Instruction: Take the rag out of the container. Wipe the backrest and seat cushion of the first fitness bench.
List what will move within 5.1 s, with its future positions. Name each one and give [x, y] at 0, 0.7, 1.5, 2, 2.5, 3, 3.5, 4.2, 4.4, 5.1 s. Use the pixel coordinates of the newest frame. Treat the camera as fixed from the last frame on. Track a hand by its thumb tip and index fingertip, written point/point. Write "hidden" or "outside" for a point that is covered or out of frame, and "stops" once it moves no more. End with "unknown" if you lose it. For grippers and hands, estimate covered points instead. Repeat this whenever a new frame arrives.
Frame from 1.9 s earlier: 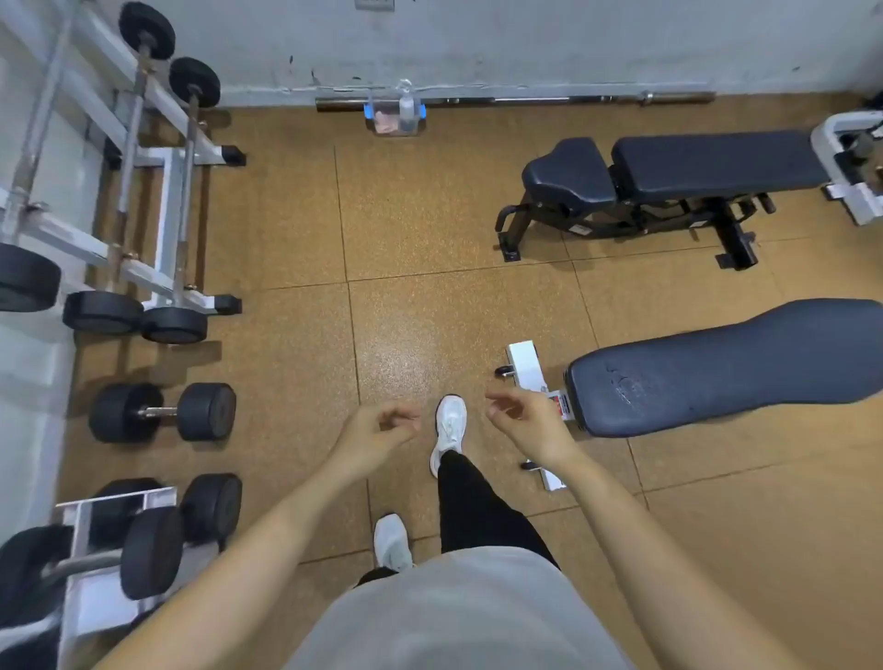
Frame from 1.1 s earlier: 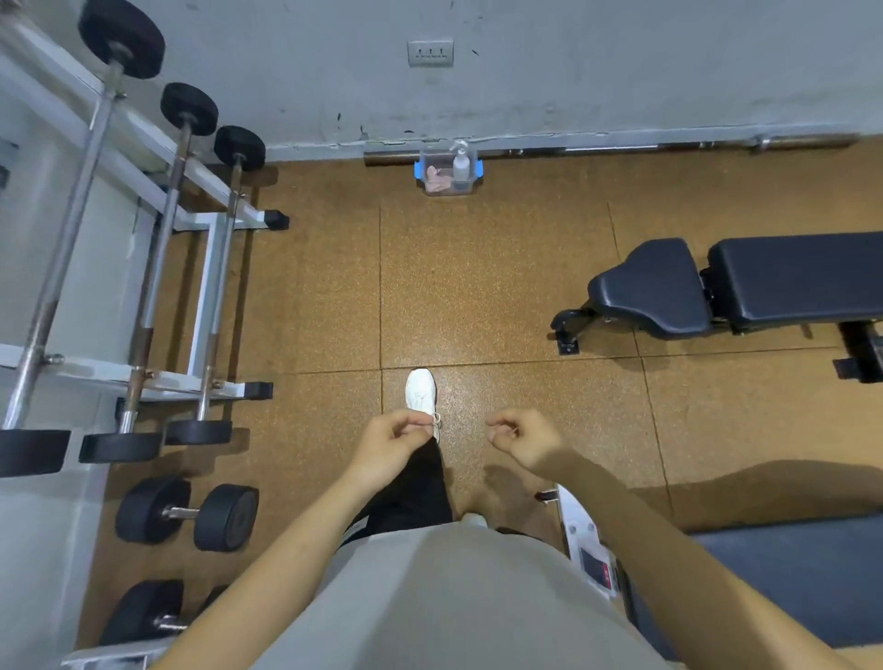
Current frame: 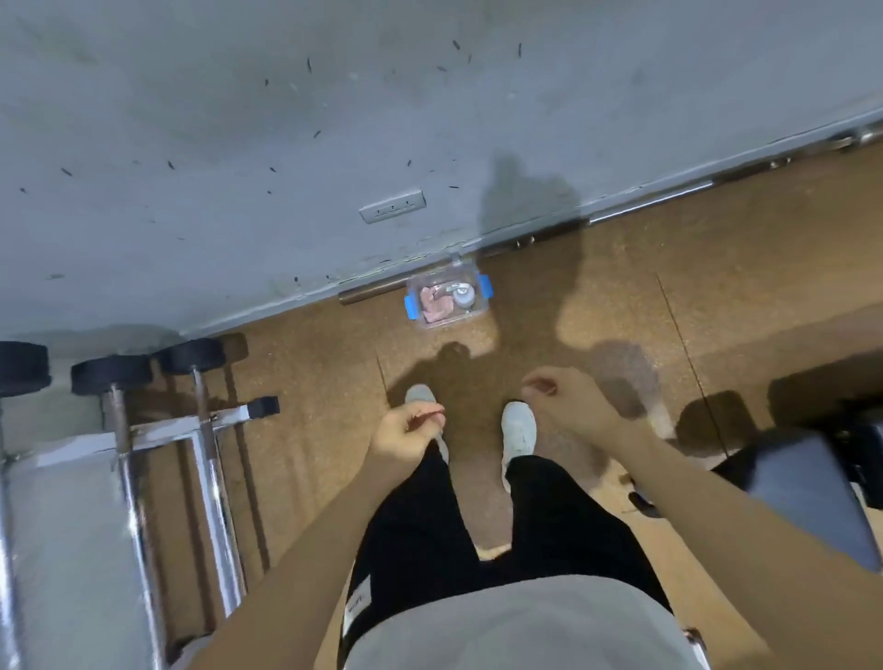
pink and white striped rag: [436, 304] [436, 304] [437, 297] [455, 308] [562, 338] [777, 428] [839, 474] [789, 507] [795, 493] [841, 538]
left hand: [437, 423]/[444, 417] [424, 318]/[423, 321] [434, 315]/[438, 308] [447, 308]/[452, 304] [567, 330]/[562, 325] [820, 427]/[819, 411] [869, 436]/[863, 436] [833, 482]/[829, 482] [822, 456]/[837, 458] [811, 448]/[835, 449]
right hand: [524, 393]/[521, 389] [461, 318]/[480, 310] [464, 315]/[488, 296] [453, 312]/[455, 312] [571, 334]/[571, 330] [787, 443]/[789, 445] [858, 535]/[862, 532] [804, 564]/[811, 568] [807, 519]/[821, 536] [876, 535]/outside

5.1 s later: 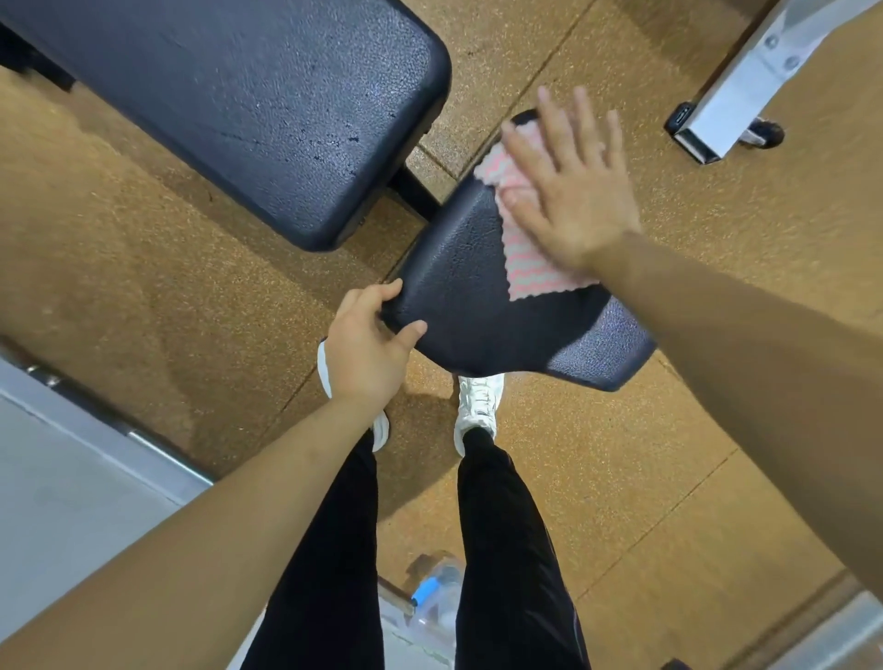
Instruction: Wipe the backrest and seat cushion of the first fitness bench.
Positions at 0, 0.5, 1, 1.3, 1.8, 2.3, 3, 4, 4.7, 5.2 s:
pink and white striped rag: [535, 214] [494, 275] [591, 286] [601, 323] [554, 295] [461, 273] [518, 180] [616, 352] [617, 365] [564, 373]
left hand: [421, 324]/[398, 282] [398, 320]/[385, 295] [417, 322]/[390, 298] [418, 323]/[390, 298] [413, 325]/[388, 302] [372, 337]/[368, 321] [406, 318]/[382, 299] [410, 321]/[386, 307] [589, 362]/[577, 383] [509, 376]/[507, 379]
right hand: [506, 186]/[516, 114] [428, 328]/[416, 272] [556, 288]/[578, 224] [541, 344]/[568, 288] [489, 340]/[479, 290] [402, 313]/[384, 269] [492, 147]/[501, 122] [590, 366]/[646, 366] [610, 367]/[594, 374] [599, 366]/[639, 356]

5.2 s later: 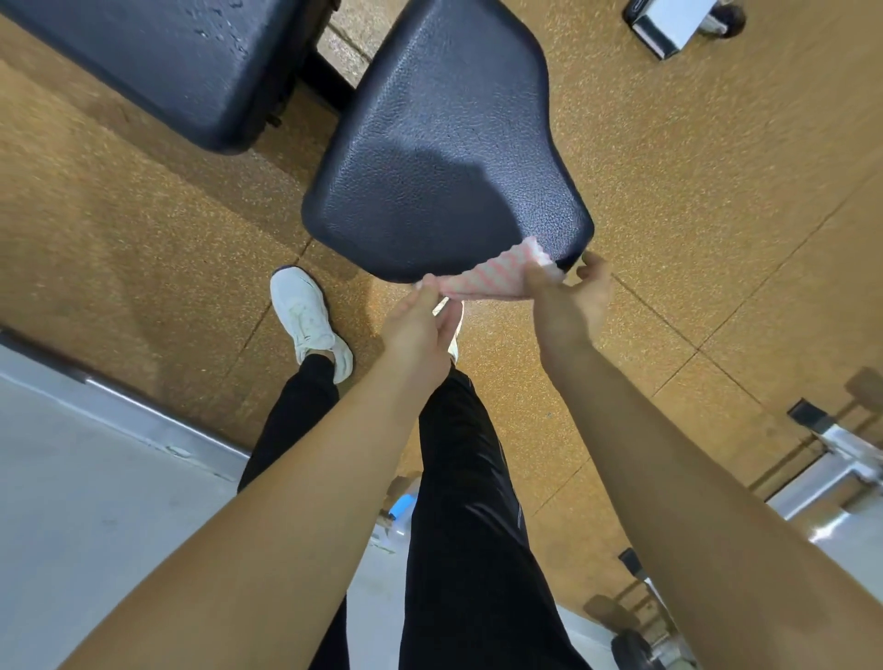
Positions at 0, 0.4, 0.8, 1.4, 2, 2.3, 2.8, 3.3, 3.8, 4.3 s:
pink and white striped rag: [497, 275] [447, 278] [398, 280] [335, 213] [261, 175] [184, 165] [126, 4] outside outside outside
right hand: [530, 264]/[572, 254] [476, 269]/[483, 202] [454, 268]/[449, 197] [395, 230]/[397, 130] [287, 194]/[280, 163] [227, 148]/[229, 148] outside [165, 38]/outside [128, 12]/outside outside

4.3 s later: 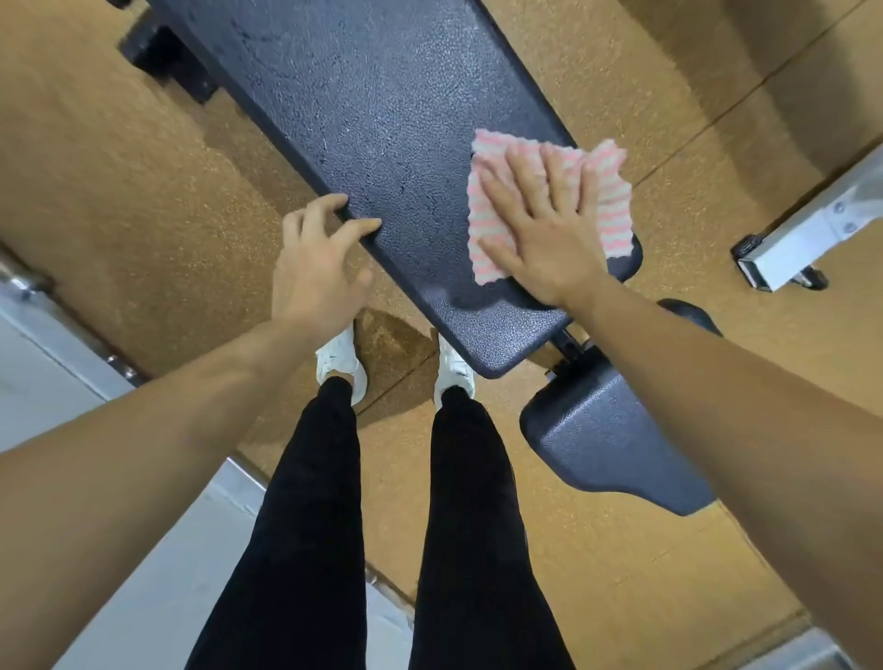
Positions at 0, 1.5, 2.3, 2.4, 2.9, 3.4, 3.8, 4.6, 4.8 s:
pink and white striped rag: [546, 204] [416, 160] [379, 29] [353, 63] outside outside outside outside outside
left hand: [367, 265]/[373, 222] [325, 181]/[305, 136] [225, 91]/[213, 59] [196, 56]/outside outside outside outside outside outside
right hand: [485, 236]/[492, 174] [365, 220]/[368, 153] [303, 95]/[324, 2] [286, 138]/[297, 49] outside [217, 51]/outside outside outside outside

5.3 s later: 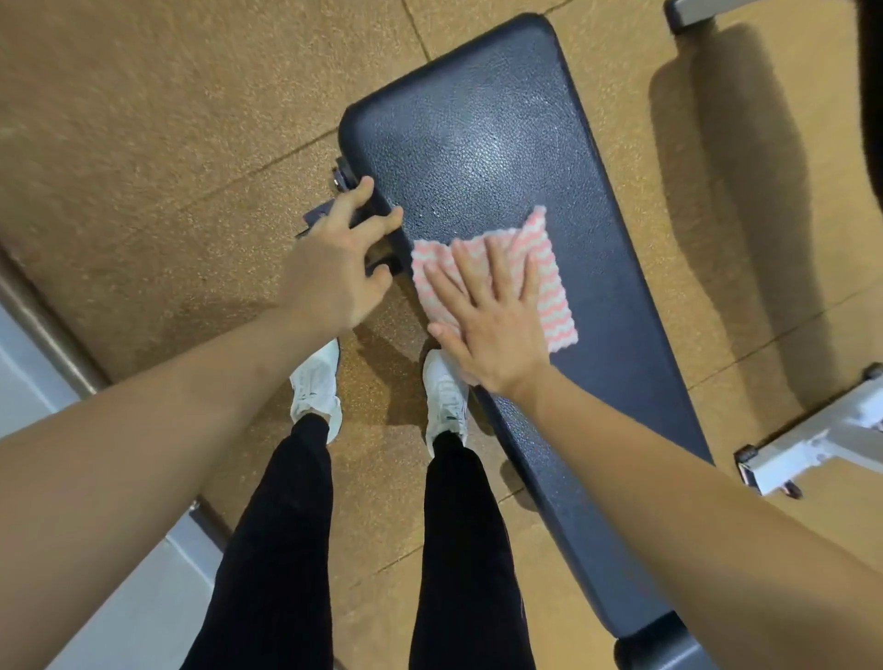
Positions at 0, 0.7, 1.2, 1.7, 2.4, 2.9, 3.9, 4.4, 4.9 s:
pink and white striped rag: [494, 294] [557, 242] [535, 245] [472, 204] [482, 102] [528, 44] [517, 59] [431, 100] [539, 53]
left hand: [382, 268]/[399, 212] [403, 253]/[398, 206] [397, 253]/[394, 208] [383, 258]/[384, 202] [472, 180]/[490, 134] [574, 74]/[586, 42] [550, 116]/[554, 56] [474, 171]/[484, 108] [585, 105]/[567, 93]
right hand: [435, 323]/[437, 264] [501, 284]/[520, 225] [486, 276]/[500, 218] [421, 245]/[425, 180] [549, 141]/[585, 88] [557, 199]/[605, 156] [564, 203]/[613, 168] [580, 226]/[623, 182] [601, 283]/[645, 247]

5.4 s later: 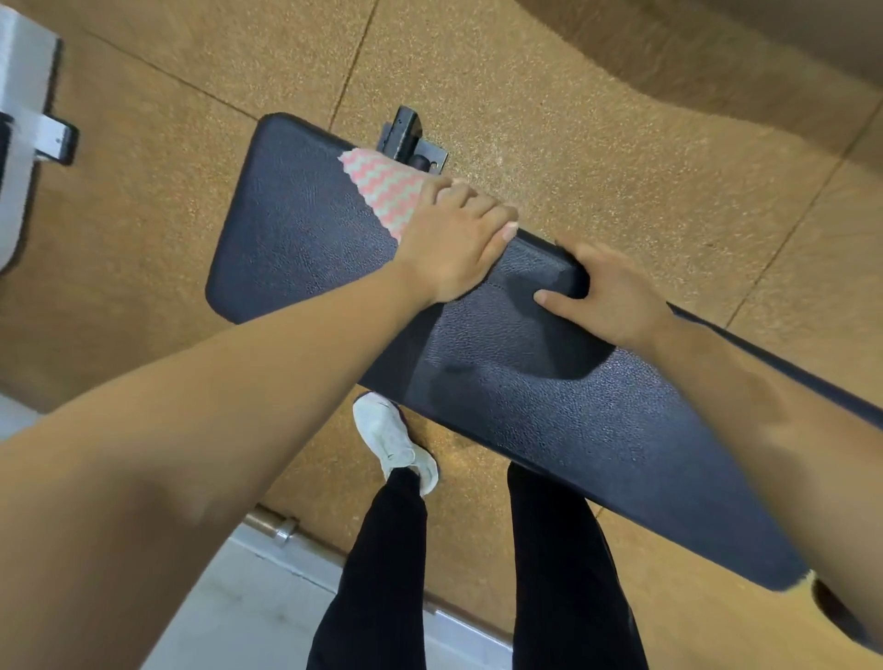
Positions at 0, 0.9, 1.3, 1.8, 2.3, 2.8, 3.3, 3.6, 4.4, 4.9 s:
pink and white striped rag: [403, 196] [494, 254] [585, 299] [683, 344] [838, 424] [833, 502] [776, 554] [788, 567] [669, 527] [659, 515]
left hand: [507, 227]/[504, 219] [477, 341]/[423, 287] [477, 343]/[437, 290] [666, 463]/[613, 375] [676, 462]/[622, 381] [695, 516]/[688, 439] [679, 544]/[673, 492] [770, 603]/[739, 602] [624, 520]/[630, 506] [613, 514]/[646, 506]
right hand: [535, 291]/[557, 238] [485, 263]/[484, 201] [576, 305]/[581, 250] [685, 347]/[678, 295] [856, 428]/[834, 372] [811, 533]/[867, 485] [751, 554]/[768, 541] [771, 565]/[753, 563] [719, 592]/[712, 581] [736, 555]/[721, 516]

